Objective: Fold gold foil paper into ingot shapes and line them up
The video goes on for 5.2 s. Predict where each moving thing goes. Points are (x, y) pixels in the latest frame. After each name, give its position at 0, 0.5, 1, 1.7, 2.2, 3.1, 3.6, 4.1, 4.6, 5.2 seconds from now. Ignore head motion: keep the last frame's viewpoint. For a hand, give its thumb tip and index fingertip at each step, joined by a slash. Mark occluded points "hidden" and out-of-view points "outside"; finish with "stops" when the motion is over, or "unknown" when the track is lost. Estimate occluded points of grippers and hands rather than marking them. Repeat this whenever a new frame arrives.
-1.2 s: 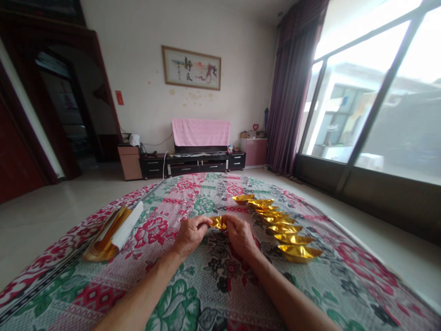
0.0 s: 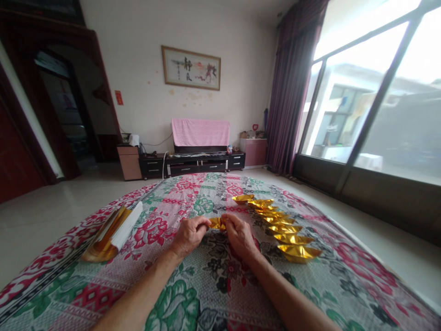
left hand: (206, 225)/(212, 225) (202, 226)/(209, 217) (204, 226)/(211, 226) (204, 226)/(212, 224) (206, 227)/(212, 224) (204, 221)/(209, 215) (204, 222)/(211, 216) (203, 223)/(210, 216) (203, 223)/(203, 235) (206, 220)/(203, 234)

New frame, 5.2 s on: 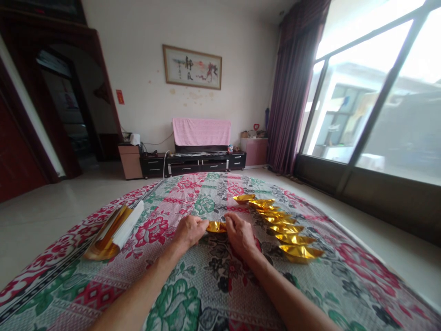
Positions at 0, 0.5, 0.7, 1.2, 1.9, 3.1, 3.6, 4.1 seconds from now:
gold foil ingot: (216, 227) (212, 241) (215, 239) (211, 227) (216, 218) (217, 218) (235, 207) (243, 206)
left hand: (207, 220)/(204, 234) (209, 227)/(206, 230) (209, 237)/(204, 236) (203, 226)/(201, 230) (206, 222)/(208, 217) (203, 222)/(206, 221) (221, 209)/(224, 209) (229, 207)/(232, 207)
right hand: (229, 218)/(223, 217) (228, 218)/(224, 218) (231, 217)/(225, 217) (228, 220)/(223, 219) (234, 215)/(229, 220) (235, 232)/(227, 232) (242, 233)/(232, 230) (242, 233)/(233, 232)

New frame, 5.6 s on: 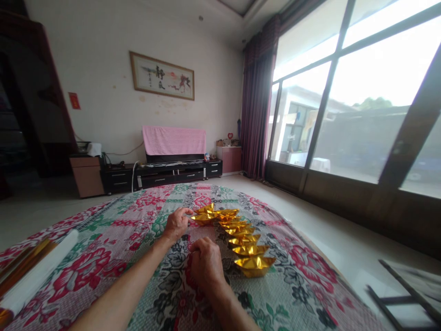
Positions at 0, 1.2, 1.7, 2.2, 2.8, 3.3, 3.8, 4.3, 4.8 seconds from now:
left hand: (186, 216)/(193, 212) (196, 201)/(198, 204) (193, 206)/(197, 206) (193, 208)/(197, 207) (194, 208)/(198, 208) (194, 209)/(199, 210) stops

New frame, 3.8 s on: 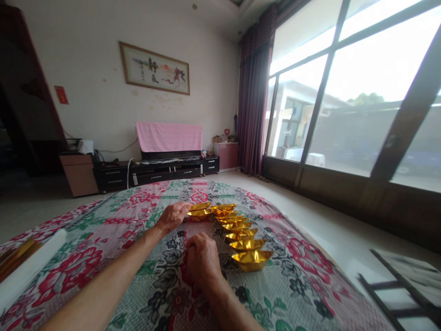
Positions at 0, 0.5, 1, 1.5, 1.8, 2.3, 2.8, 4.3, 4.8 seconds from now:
gold foil ingot: (199, 214) (199, 214) (199, 214) (199, 214) (199, 214) (199, 214) (199, 214) (202, 222) (196, 225)
gold foil ingot: (200, 207) (199, 207) (200, 209) (197, 207) (197, 207) (196, 208) (196, 211) (197, 214) (195, 215)
left hand: (189, 206)/(194, 206) (188, 206)/(194, 206) (188, 207)/(193, 208) (194, 223)/(198, 220) (184, 207)/(187, 201) (186, 210)/(188, 210) (184, 214)/(187, 214) (185, 221)/(190, 221) (183, 221)/(188, 220)
right hand: (195, 247)/(186, 248) (195, 247)/(185, 248) (195, 248)/(185, 249) (204, 240)/(195, 243) (203, 245)/(195, 237) (203, 245)/(194, 237) (202, 242)/(195, 239) (194, 240)/(189, 240) (193, 236)/(187, 234)

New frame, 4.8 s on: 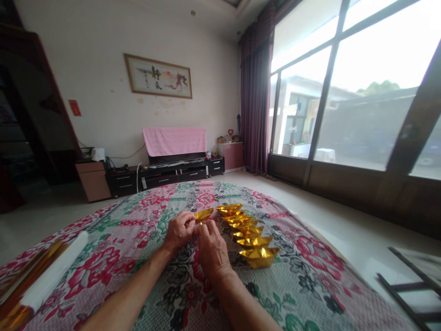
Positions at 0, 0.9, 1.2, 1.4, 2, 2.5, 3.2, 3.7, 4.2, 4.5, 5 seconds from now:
gold foil ingot: (204, 225) (193, 232) (197, 230) (196, 230) (198, 228) (196, 229) (197, 229) (197, 225) (205, 217) stops
gold foil ingot: (203, 215) (195, 220) (193, 221) (194, 220) (192, 219) (194, 220) (201, 207) stops
left hand: (192, 221)/(196, 220) (183, 229)/(188, 230) (181, 231)/(187, 231) (182, 230)/(187, 230) (181, 228)/(186, 229) (187, 231)/(192, 234) (193, 242)/(196, 238) (187, 233)/(190, 235) (194, 222)/(199, 223) (198, 220)/(202, 222) (197, 221)/(203, 217)
right hand: (202, 235)/(196, 234) (198, 237)/(192, 228) (204, 235)/(205, 221) (203, 235)/(202, 227) (204, 234)/(201, 236) (203, 235)/(201, 236) (202, 237)/(201, 236) (199, 242)/(200, 246) stops

